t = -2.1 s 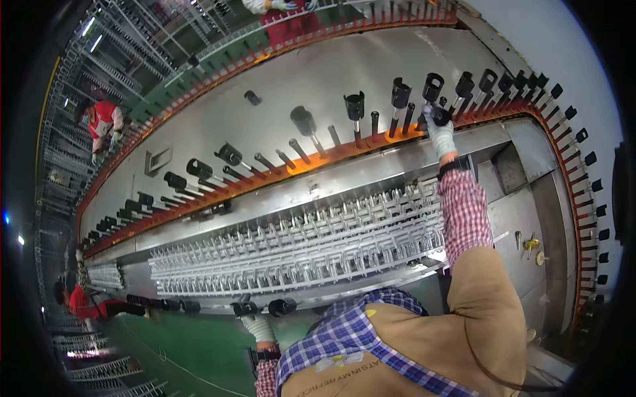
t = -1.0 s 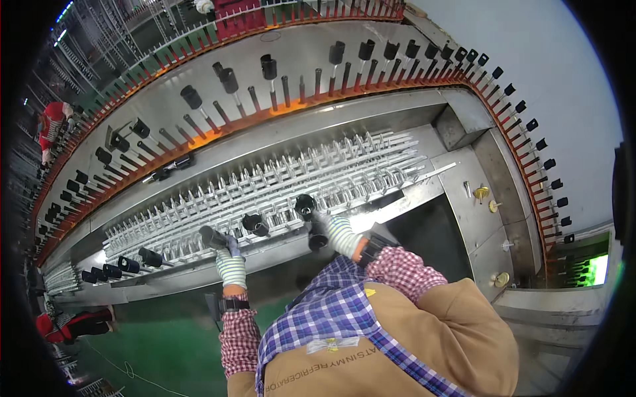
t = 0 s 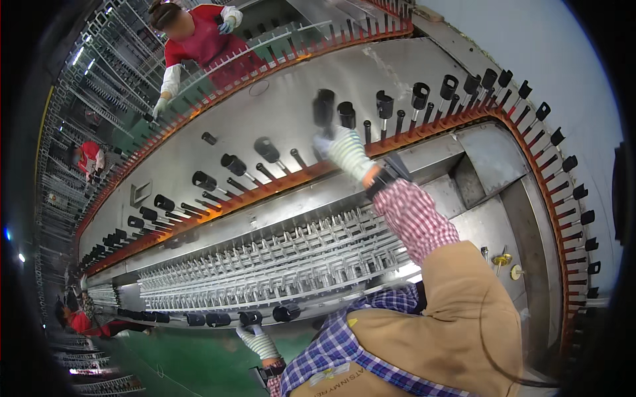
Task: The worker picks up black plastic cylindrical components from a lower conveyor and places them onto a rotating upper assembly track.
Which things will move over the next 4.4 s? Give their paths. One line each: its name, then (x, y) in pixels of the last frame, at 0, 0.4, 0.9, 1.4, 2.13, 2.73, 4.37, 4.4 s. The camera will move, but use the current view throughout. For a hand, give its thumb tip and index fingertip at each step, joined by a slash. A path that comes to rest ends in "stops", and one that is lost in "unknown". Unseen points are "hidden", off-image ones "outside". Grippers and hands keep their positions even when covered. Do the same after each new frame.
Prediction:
long metal peg rack: (253, 315) (258, 315) (260, 307) (258, 294) (188, 315) (135, 347) hidden hidden
black plastic cylindrical component: (250, 319) (248, 318) (247, 303) (255, 287) hidden hidden hidden hidden
black plastic cylindrical component: (285, 314) (285, 315) (288, 297) (297, 281) hidden hidden hidden hidden
black plastic cylindrical component: hidden (435, 103) (351, 262) (349, 271) hidden hidden hidden hidden
black plastic cylindrical component: (324, 107) (438, 123) (360, 294) (415, 276) hidden hidden hidden hidden
left hand: (251, 324)/(241, 320) (255, 316)/(251, 308) (251, 303)/(246, 296) (221, 312)/(225, 309) (169, 306)/(172, 303) (199, 375)/(195, 373) outside outside
right hand: (321, 143)/(323, 136) (429, 122)/(433, 116) (362, 269)/(348, 274) (383, 267)/(385, 272) (394, 261)/(392, 249) (167, 377)/(162, 378) unknown

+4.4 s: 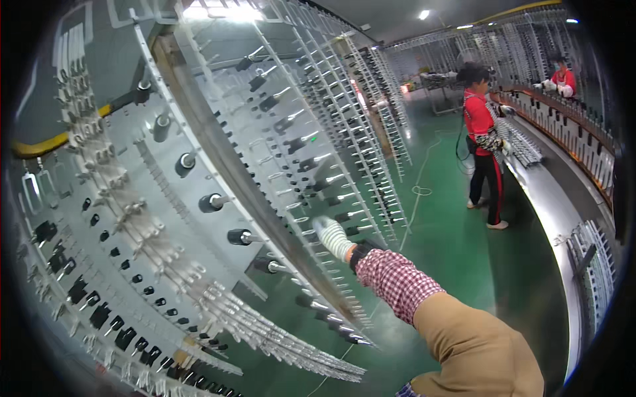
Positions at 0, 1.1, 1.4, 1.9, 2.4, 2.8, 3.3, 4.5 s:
long metal peg rack: (300, 226) (595, 282) hidden hidden hidden hidden hidden (586, 273)
left hand: (354, 387)/(363, 384) (485, 298)/(479, 287) (541, 274)/(542, 269) (583, 281)/(585, 276) (589, 278)/(590, 275) unknown

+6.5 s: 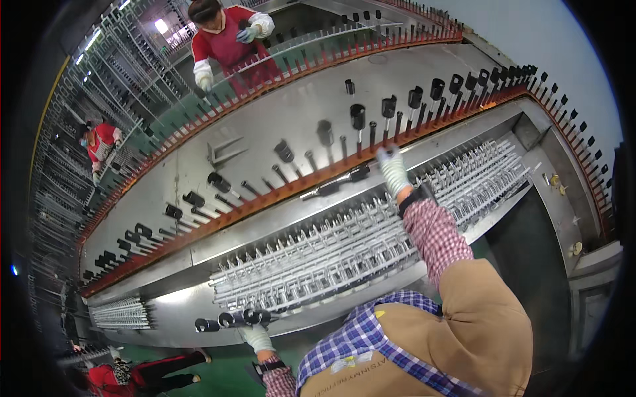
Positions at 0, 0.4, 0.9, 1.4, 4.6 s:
long metal peg rack: (373, 282) (377, 285) (344, 299) (330, 286) (365, 286)
black plastic cylindrical component: (206, 326) (203, 328) (202, 324) (204, 311) (207, 307)
black plastic cylindrical component: (254, 317) (245, 325) (248, 321) (254, 301) hidden
black plastic cylindrical component: (358, 116) (412, 127) (459, 112) (434, 100) hidden
left hand: (252, 314)/(245, 314) (262, 322)/(247, 326) (274, 311)/(268, 313) (274, 301)/(273, 305) (331, 284)/(330, 290)
right hand: (380, 156)/(383, 153) (393, 118)/(391, 126) (447, 110)/(447, 114) (411, 110)/(416, 116) (444, 112)/(439, 111)

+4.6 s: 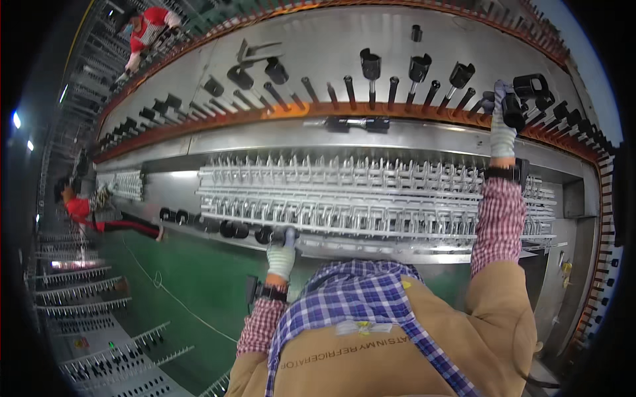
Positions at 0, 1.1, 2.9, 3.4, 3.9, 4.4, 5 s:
long metal peg rack: (328, 248) (365, 232) (362, 238) (374, 229) (386, 223) (390, 239) (410, 249)
black plastic cylindrical component: (167, 214) (170, 217) (180, 216) (179, 210) (181, 208) hidden hidden
black plastic cylindrical component: (530, 86) (312, 213) (304, 221) (311, 206) (294, 208) hidden hidden
black plastic cylindrical component: (513, 110) (359, 222) (344, 220) (353, 207) (328, 207) hidden hidden
black plastic cylindrical component: hidden hidden (437, 209) (399, 214) (369, 212) (347, 232) (366, 240)
black plastic cylindrical component: hidden hidden (443, 240) (453, 248) (425, 224) (378, 237) (386, 243)
black plastic cylindrical component: hidden hidden hidden hidden hidden (520, 102) (557, 139)
left hand: (292, 230)/(292, 236) (298, 217)/(297, 225) (368, 230)/(359, 227) (368, 221)/(356, 224) (352, 217)/(346, 219) (350, 242)/(335, 240) (406, 237)/(402, 234)
right hand: (498, 100)/(493, 97) (355, 242)/(355, 231) (427, 228)/(417, 226) (423, 239)/(421, 230) (417, 239)/(412, 239) (514, 118)/(514, 117) (553, 134)/(554, 130)

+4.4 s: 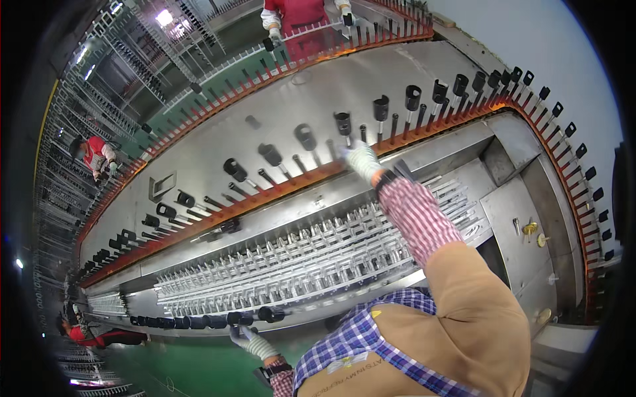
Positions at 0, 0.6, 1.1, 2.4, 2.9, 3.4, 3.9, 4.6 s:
long metal peg rack: (283, 313) (296, 317) (285, 303) (307, 298) (324, 297) (296, 291) (299, 269) (307, 264)
black plastic cylindrical component: (240, 319) (244, 322) (249, 301) hidden hidden hidden hidden hidden
black plastic cylindrical component: (270, 315) (267, 319) (282, 292) hidden hidden hidden hidden hidden
black plastic cylindrical component: hidden (424, 98) (323, 274) (275, 305) (280, 305) (265, 285) (274, 263) (262, 262)
black plastic cylindrical component: (343, 123) (427, 116) (343, 299) (305, 298) (310, 298) (303, 281) (315, 258) (297, 259)
black plastic cylindrical component: hidden hidden hidden (413, 98) (483, 109) (480, 110) (371, 283) (390, 251)
black plastic cylindrical component: hidden hidden hidden hidden (484, 93) (483, 91) (364, 249) (339, 256)
left hand: (243, 326)/(235, 327) (285, 309)/(285, 307) (300, 292)/(300, 293) (282, 314)/(272, 316) (319, 301)/(311, 292) (313, 283)/(310, 279) (318, 270)/(312, 264) (304, 268)/(300, 263)
right hand: (341, 146)/(348, 141) (418, 116)/(419, 110) (331, 283)/(324, 282) (407, 114)/(410, 118) (476, 109)/(478, 107) (471, 111)/(471, 106) (371, 264)/(366, 263) (395, 270)/(391, 266)

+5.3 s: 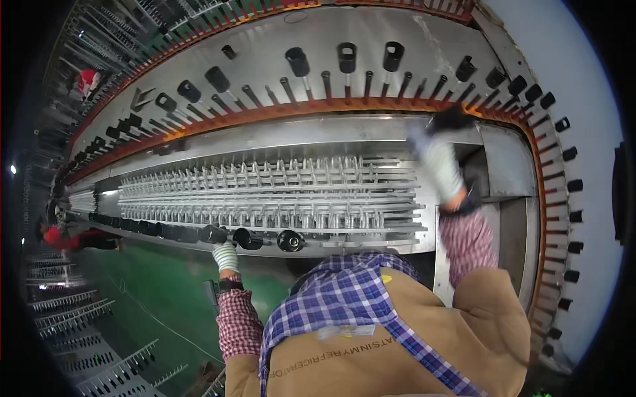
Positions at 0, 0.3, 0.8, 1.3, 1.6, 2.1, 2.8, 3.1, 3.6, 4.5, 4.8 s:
long metal peg rack: (231, 241) (232, 232) (196, 236) (163, 258) (153, 316) (125, 361) hidden outside hidden hidden hidden
long metal peg rack: hidden hidden hidden hidden hidden hidden hidden hidden outside (120, 271) (137, 252)
black plastic cylindrical component: (290, 240) (264, 226) hidden hidden hidden hidden hidden hidden hidden hidden hidden
black plastic cylindrical component: (247, 239) (224, 227) hidden hidden hidden hidden hidden hidden hidden hidden hidden
black plastic cylindrical component: (449, 121) (359, 235) (382, 234) hidden hidden hidden hidden hidden hidden hidden hidden
left hand: (222, 242)/(221, 239) (233, 235)/(229, 231) (169, 229)/(177, 224) (170, 231)/(174, 229) (178, 293)/(175, 290) (181, 354)/(180, 344) (216, 394)/(215, 387) outside/(216, 394) (209, 390)/(210, 387) (124, 285)/(121, 282) (121, 261)/(119, 255)
right hand: (409, 129)/(410, 135) (336, 252)/(343, 249) (360, 240)/(366, 240) (379, 202)/(381, 186) (144, 251)/(141, 245) (142, 375)/(143, 374) unknown

